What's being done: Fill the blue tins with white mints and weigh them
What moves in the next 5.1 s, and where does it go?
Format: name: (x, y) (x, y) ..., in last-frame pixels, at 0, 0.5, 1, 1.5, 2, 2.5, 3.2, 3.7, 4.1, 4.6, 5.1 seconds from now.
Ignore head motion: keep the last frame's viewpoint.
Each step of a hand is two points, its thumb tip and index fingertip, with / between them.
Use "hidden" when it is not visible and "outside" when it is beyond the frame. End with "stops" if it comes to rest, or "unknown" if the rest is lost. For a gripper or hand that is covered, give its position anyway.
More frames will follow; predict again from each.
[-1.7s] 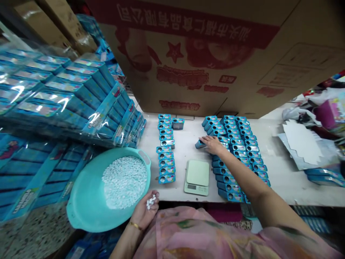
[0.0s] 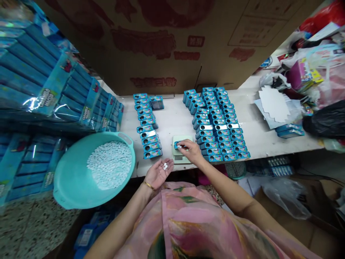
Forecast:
blue mint tin: (181, 145) (177, 138) (145, 126) (135, 143) (153, 138) (167, 139) (183, 144) (183, 144) (182, 144) (175, 149) (184, 143)
handful of white mints: (165, 166) (151, 163) (135, 163) (139, 155) (143, 148) (152, 148) (150, 173) (147, 173) (154, 163) (163, 154) (160, 155)
left hand: (163, 160)/(168, 158) (151, 158)/(153, 157) (132, 158)/(135, 155) (129, 148)/(130, 146) (141, 141)/(143, 139) (150, 141)/(151, 139) (153, 165)/(157, 160) (147, 168)/(150, 163) (154, 157)/(157, 153) (161, 147)/(166, 145) (158, 150)/(161, 147)
right hand: (177, 150)/(174, 148) (181, 139)/(178, 133) (150, 130)/(146, 122) (132, 154)/(135, 154) (147, 150)/(149, 149) (172, 143)/(168, 136) (155, 177)/(152, 174) (189, 153)/(188, 145) (184, 147)/(184, 141) (178, 155)/(171, 148) (186, 146)/(186, 139)

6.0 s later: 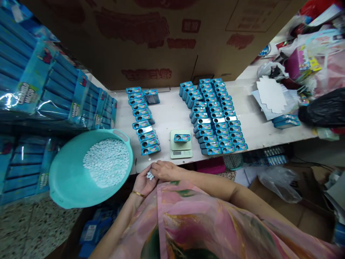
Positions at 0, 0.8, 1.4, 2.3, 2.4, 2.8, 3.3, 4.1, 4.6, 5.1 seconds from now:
blue mint tin: (182, 137) (182, 137) (178, 135) (154, 102) stops
blue mint tin: (213, 151) (213, 151) (211, 151) (208, 151) (208, 151) (179, 145) (182, 141) stops
handful of white mints: (150, 175) (147, 177) (144, 175) (143, 169) (146, 167) (149, 168) (151, 173) (153, 177) (156, 173) hidden
left hand: (151, 166)/(154, 160) (148, 170)/(149, 168) (145, 166)/(146, 168) (145, 163)/(145, 162) (148, 161)/(148, 161) (150, 161)/(152, 161) (151, 165)/(154, 162) (157, 168)/(159, 166) (160, 164)/(163, 164) (113, 156)/(117, 152)
right hand: (156, 173)/(154, 173) (161, 167)/(158, 167) (180, 135)/(175, 129) (210, 153)/(210, 149) (211, 155)/(210, 154) (186, 148)/(184, 148) (158, 172)/(155, 168) (160, 179)/(158, 175) (161, 176)/(158, 173) (186, 144)/(185, 134)

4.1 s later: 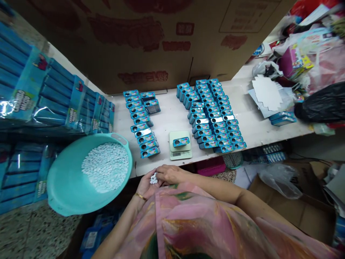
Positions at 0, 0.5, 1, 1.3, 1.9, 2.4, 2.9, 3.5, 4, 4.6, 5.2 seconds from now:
blue mint tin: (181, 142) (181, 142) (181, 142) (165, 150) (170, 144) (182, 140) (182, 142) (182, 142) (155, 113) (153, 109) (153, 109)
blue mint tin: (209, 145) (209, 145) (209, 145) (209, 145) (209, 145) (209, 145) hidden hidden hidden (206, 144) (176, 142)
handful of white mints: hidden hidden hidden hidden hidden (157, 160) (155, 168) (155, 167) (140, 175) (150, 167) (153, 170)
left hand: (157, 170)/(159, 168) (160, 166)/(162, 165) (112, 160)/(116, 155) (151, 149)/(158, 147) (162, 144)/(165, 143) (156, 153)/(159, 151) (153, 162)/(156, 158) (154, 161)/(157, 156) (138, 169)/(140, 162) (148, 162)/(152, 158) (152, 164)/(156, 159)
right hand: (161, 181)/(159, 177) (161, 177)/(158, 175) (185, 145)/(184, 135) (172, 152)/(163, 145) (170, 155)/(160, 154) (184, 144)/(185, 137) (199, 142)/(197, 136) (191, 145)/(192, 135) (161, 113)/(156, 109) (207, 146)/(206, 144) (176, 146)/(176, 146)

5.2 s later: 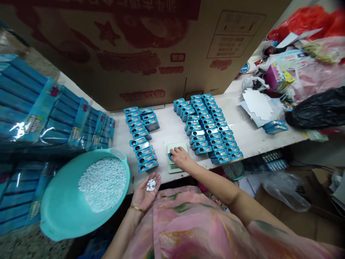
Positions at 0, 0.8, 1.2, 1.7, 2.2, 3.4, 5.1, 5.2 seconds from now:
handful of white mints: (151, 185) (146, 186) (148, 185) (156, 185) (156, 177) (160, 175) (135, 193) (137, 189)
left hand: (149, 178)/(153, 173) (145, 181)/(149, 175) (147, 179)/(151, 174) (157, 175)/(160, 172) (157, 171)/(160, 167) (159, 168)/(163, 164) (133, 189)/(135, 181) (133, 186)/(135, 179)
right hand: (174, 158)/(173, 159) (185, 150)/(181, 148) (180, 155)/(175, 153) (161, 186)/(156, 179) (173, 157)/(169, 155) (167, 167)/(163, 167) (157, 135)/(156, 137) (161, 135)/(159, 137)

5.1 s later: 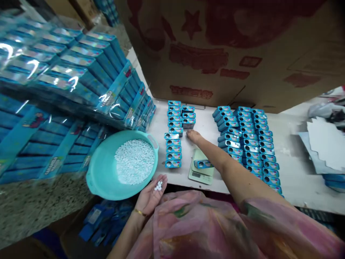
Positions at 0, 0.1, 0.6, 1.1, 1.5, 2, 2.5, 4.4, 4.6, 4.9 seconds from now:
blue mint tin: (204, 164) (204, 164) (204, 164) (204, 164) (204, 164) (204, 164) (204, 164) (199, 151) (191, 151) (186, 157)
handful of white mints: (158, 186) (161, 183) (179, 180) (174, 196) (186, 182) hidden hidden hidden hidden hidden
left hand: (158, 181)/(161, 174) (159, 179)/(162, 173) (178, 174)/(184, 170) (175, 187)/(181, 183) (186, 176)/(190, 173) (185, 181)/(188, 177) (193, 169)/(196, 169) (143, 168)/(143, 167) (142, 162)/(142, 160) (173, 152)/(180, 153)
right hand: (190, 135)/(187, 137) (193, 137)/(191, 138) (201, 171)/(198, 167) (176, 199)/(174, 192) (195, 178)/(190, 176) (180, 196)/(177, 192) (204, 200)/(200, 197) (202, 156)/(201, 148) (195, 157)/(193, 147) (192, 163)/(189, 154)

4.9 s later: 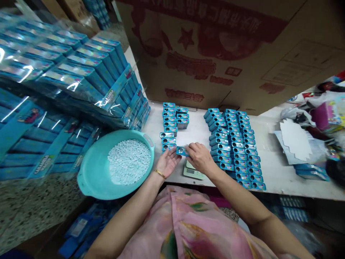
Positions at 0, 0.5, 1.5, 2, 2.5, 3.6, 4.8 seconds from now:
blue mint tin: (182, 151) (188, 149) (188, 135) (183, 127) stops
blue mint tin: (226, 167) (226, 167) hidden hidden (221, 165) (202, 159) (201, 158)
handful of white mints: hidden hidden hidden hidden (129, 165) hidden (200, 157)
left hand: (170, 148)/(176, 148) (177, 146)/(182, 147) (170, 143)/(169, 141) (141, 169)/(138, 163) (130, 164)/(128, 162) unknown
right hand: (187, 155)/(185, 148) (193, 152)/(190, 147) (192, 139)/(190, 132) (216, 143)/(213, 138) (224, 168)/(221, 166) (212, 165)/(214, 155) (201, 161)/(199, 156)

